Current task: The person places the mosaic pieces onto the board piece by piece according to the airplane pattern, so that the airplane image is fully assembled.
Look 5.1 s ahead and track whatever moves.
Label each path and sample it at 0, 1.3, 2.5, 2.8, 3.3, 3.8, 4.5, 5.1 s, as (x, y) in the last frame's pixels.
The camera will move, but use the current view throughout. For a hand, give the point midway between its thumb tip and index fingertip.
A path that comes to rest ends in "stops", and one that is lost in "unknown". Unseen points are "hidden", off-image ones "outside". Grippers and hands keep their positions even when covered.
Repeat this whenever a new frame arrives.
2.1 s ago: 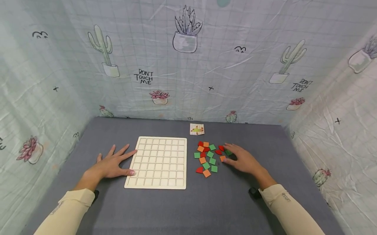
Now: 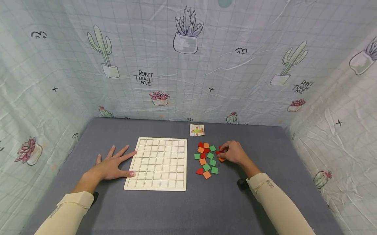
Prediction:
red quarter-circle mosaic piece: (219, 153) (222, 152) (221, 151) (219, 150) (211, 150) (205, 151) (195, 152) (191, 152)
right hand: (218, 154) (221, 152) (218, 154) (215, 153) (210, 153) (202, 154) (193, 155) (188, 155)

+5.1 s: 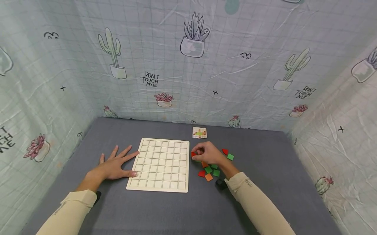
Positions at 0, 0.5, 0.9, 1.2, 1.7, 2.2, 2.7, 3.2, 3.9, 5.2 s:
red quarter-circle mosaic piece: (193, 154) (190, 155) (187, 155) (186, 155) (184, 155) stops
right hand: (191, 157) (187, 157) (185, 158) (183, 158) stops

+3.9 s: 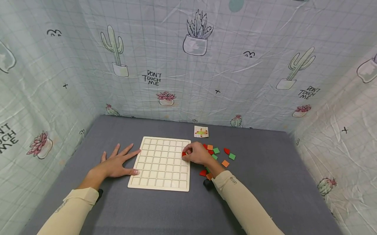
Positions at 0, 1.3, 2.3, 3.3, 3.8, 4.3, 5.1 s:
orange square mosaic piece: (226, 163) (226, 163) (226, 163) (226, 163) (225, 163) (222, 161) (214, 163)
right hand: (181, 157) (182, 157) (211, 156) (225, 166) (224, 165) (222, 164) (213, 166)

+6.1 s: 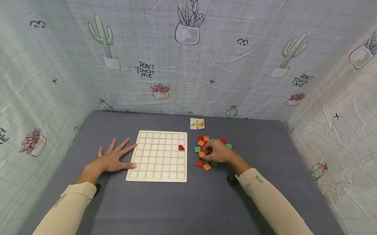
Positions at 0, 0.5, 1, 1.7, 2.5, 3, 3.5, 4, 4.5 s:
orange square mosaic piece: (201, 155) (198, 155) (195, 155) (192, 155) (188, 154) (186, 155) (184, 154) stops
right hand: (202, 157) (199, 158) (195, 158) (191, 158) (187, 157) (185, 157) (183, 156) stops

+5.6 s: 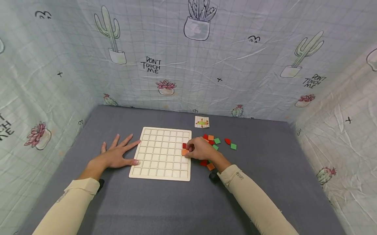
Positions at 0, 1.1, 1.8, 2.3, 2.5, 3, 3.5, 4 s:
right hand: (184, 154) (190, 151) (210, 150) (224, 148) (228, 145) (228, 142) (229, 141) (232, 138)

